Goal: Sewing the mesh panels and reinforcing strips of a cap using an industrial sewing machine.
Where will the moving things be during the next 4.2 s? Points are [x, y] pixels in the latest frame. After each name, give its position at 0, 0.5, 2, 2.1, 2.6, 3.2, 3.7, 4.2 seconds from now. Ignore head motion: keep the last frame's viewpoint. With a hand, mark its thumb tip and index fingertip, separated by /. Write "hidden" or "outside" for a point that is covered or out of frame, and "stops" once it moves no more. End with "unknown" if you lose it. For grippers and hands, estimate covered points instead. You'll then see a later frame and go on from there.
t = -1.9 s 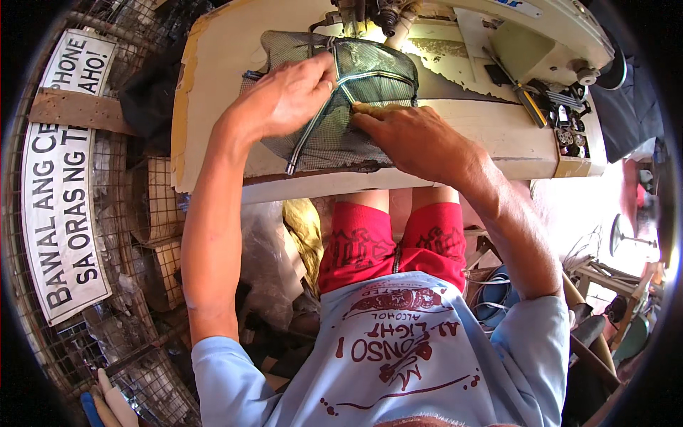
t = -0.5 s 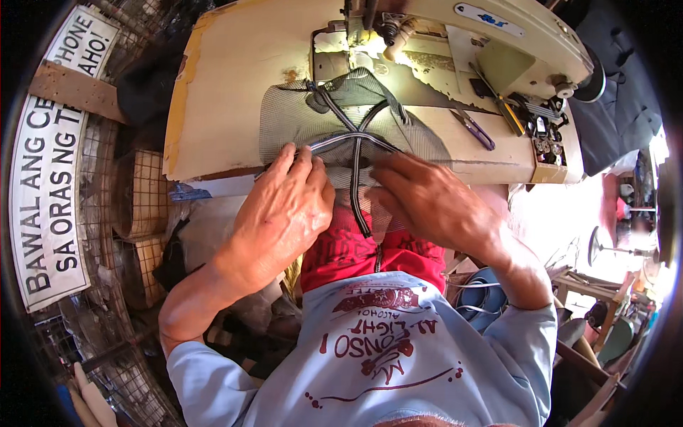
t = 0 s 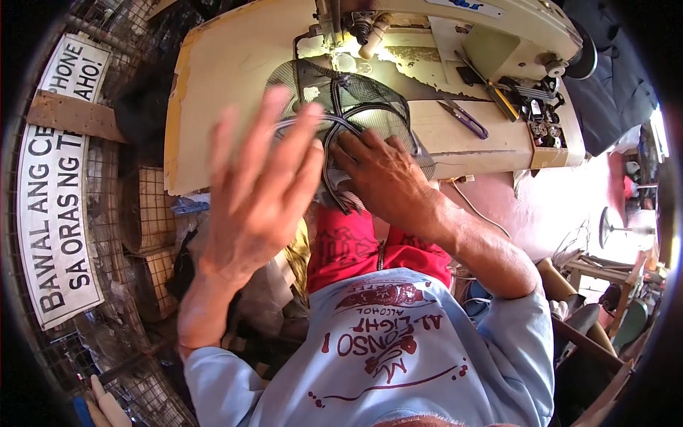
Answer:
black mesh cap crown with striped seams: [344, 123] [342, 126] [325, 122] [337, 121] [353, 110] [360, 117] [361, 130] [372, 164]
left hand: [287, 172]/[298, 147] [292, 179]/[279, 122] [271, 147]/[251, 117] [286, 156]/[266, 127] [291, 148]/[285, 117] [297, 146]/[296, 131] [296, 151]/[294, 136] [299, 181]/[286, 151]
right hand: [352, 186]/[336, 149] [337, 130]/[336, 117] [359, 140]/[352, 128] [356, 143]/[349, 125] [360, 137]/[348, 112] [355, 143]/[341, 118] [362, 132]/[359, 105] [372, 217]/[383, 136]

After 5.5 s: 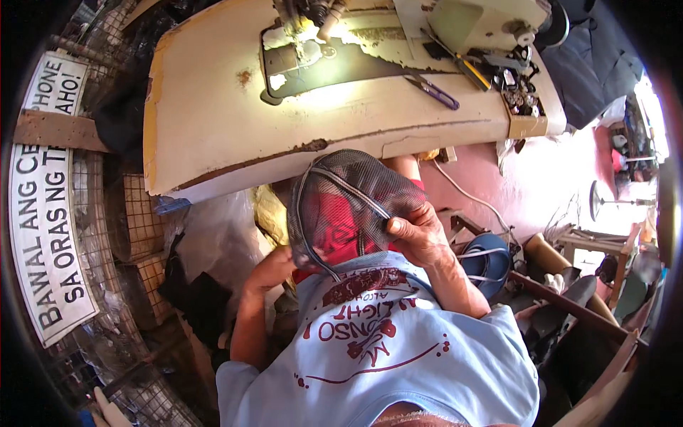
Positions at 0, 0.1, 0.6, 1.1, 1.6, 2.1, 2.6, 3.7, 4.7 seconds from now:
black mesh cap crown with striped seams: [350, 208] [362, 216] [353, 220] [344, 230] [377, 214] [384, 210] [395, 216] [399, 214] [387, 199]
left hand: [309, 260]/[320, 255] [276, 242]/[286, 236] [288, 203]/[314, 197] [308, 209]/[347, 200] [259, 192]/[271, 194] [355, 239]/[347, 216] [384, 234]/[380, 199] [392, 232]/[393, 203] [361, 199]/[372, 175]
right hand: [393, 223]/[379, 198] [384, 236]/[372, 215] [396, 223]/[382, 215] [395, 190]/[382, 189] [395, 195]/[380, 191] [421, 200]/[399, 187] [429, 237]/[385, 211] [452, 204]/[409, 207] [419, 200]/[407, 228]

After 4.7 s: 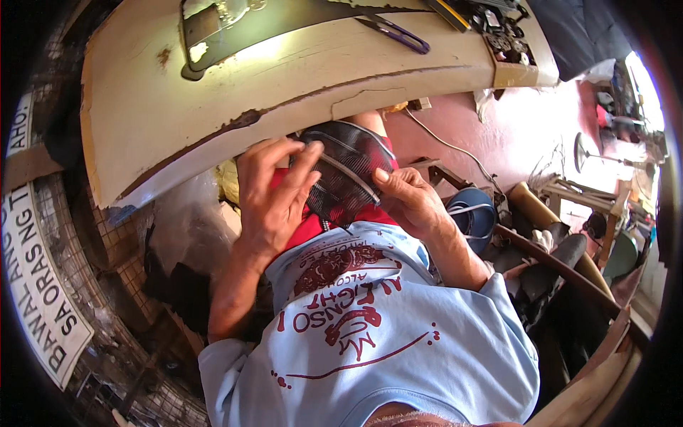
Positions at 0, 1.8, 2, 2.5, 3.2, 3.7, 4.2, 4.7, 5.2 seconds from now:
black mesh cap crown with striped seams: [344, 171] [305, 182] [302, 185] [306, 198] [291, 209] [299, 240] [309, 262] [309, 263] [289, 243]
left hand: [312, 174]/[319, 146] [268, 207]/[290, 185] [252, 214]/[276, 184] [233, 240]/[245, 212] [194, 242]/[207, 211] [313, 202]/[342, 177] [228, 241]/[258, 208] [233, 252]/[260, 222] [239, 251]/[260, 221]
right hand: [384, 168]/[373, 201] [368, 172]/[327, 166] [365, 181]/[320, 180] [395, 185]/[353, 179] [386, 180]/[339, 151] [290, 194]/[283, 180] [263, 213]/[270, 210] [268, 198]/[282, 212] [323, 130]/[279, 179]

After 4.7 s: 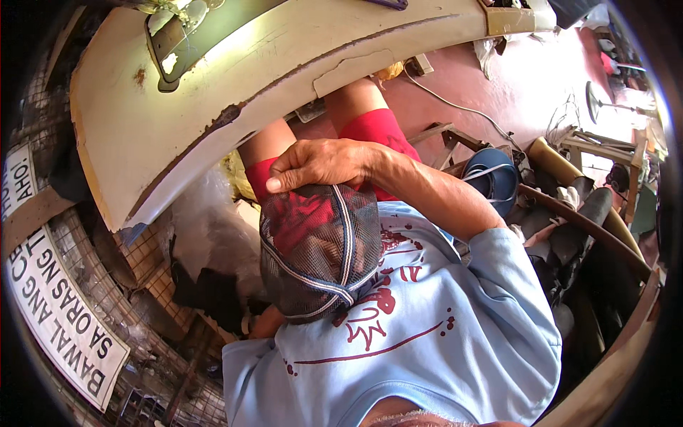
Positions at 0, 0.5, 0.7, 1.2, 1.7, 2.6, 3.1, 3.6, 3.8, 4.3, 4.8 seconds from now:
black mesh cap crown with striped seams: [320, 252] [295, 234] [272, 217] [269, 203] [274, 202] [281, 204] [281, 204] [284, 214] [283, 214] [274, 249] [272, 230]
left hand: [240, 252]/[262, 217] [246, 250]/[261, 216] [240, 223]/[247, 186] [217, 217]/[230, 184] [226, 215]/[255, 187] [298, 210]/[303, 182] [273, 200]/[295, 162] [265, 198]/[287, 170] [283, 196]/[301, 167] [273, 214]/[287, 178] [265, 215]/[285, 183]
right hand: [266, 191]/[286, 202] [312, 110]/[279, 169] [358, 128]/[306, 158] [348, 153]/[341, 162] [344, 159]/[331, 155] [310, 222]/[291, 181] [304, 241]/[278, 163] [312, 250]/[253, 144] [319, 251]/[263, 140] [321, 265]/[269, 169] [302, 278]/[245, 187]

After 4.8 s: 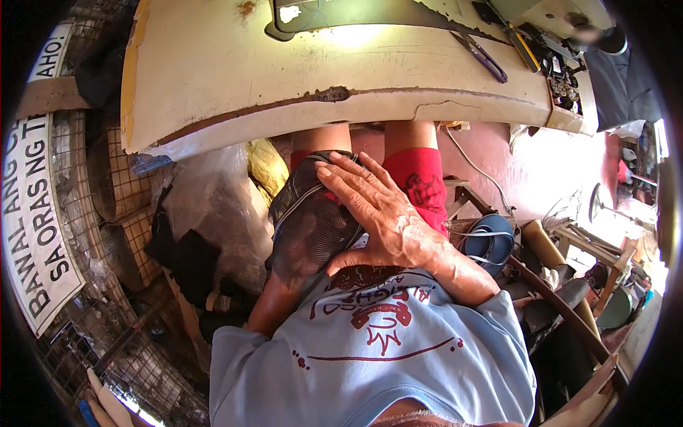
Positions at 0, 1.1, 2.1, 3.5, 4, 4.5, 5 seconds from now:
black mesh cap crown with striped seams: [315, 219] [325, 223] [359, 240] [274, 20] [277, 40] [274, 32] [271, 53]
left hand: [307, 202]/[332, 180] [263, 211]/[285, 193] [302, 192]/[346, 187] [192, 58]/[174, 32] [262, 26]/outside [261, 30]/outside [273, 45]/outside
right hand: [333, 275]/[319, 168] [373, 160]/[355, 179] [457, 171]/[389, 193] [353, 25]/[338, 3] [444, 39]/[275, 11] [402, 11]/outside [397, 43]/[287, 12]

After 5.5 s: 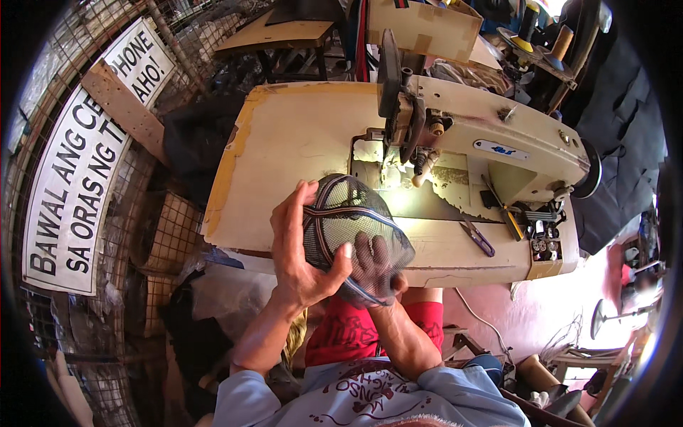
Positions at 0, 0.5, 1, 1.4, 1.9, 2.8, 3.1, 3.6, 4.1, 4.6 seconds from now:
black mesh cap crown with striped seams: [354, 235] [366, 265] [390, 290] [405, 291] [383, 260] [397, 285] [402, 291] [410, 293] [412, 298] [406, 280]
left hand: [345, 244]/[300, 181] [332, 269]/[321, 216] [373, 312]/[361, 236] [395, 321]/[378, 237] [458, 318]/[462, 261] [397, 317]/[392, 245] [393, 319]/[392, 249] [396, 332]/[396, 256] [390, 327]/[395, 249] [335, 294]/[336, 288]
right hand: [401, 294]/[368, 233] [398, 233]/[362, 227] [358, 275]/[345, 262] [393, 271]/[369, 247] [432, 253]/[399, 223] [394, 278]/[382, 245] [386, 280]/[381, 253] [368, 284]/[368, 265] [384, 289]/[383, 270] [425, 292]/[411, 252]

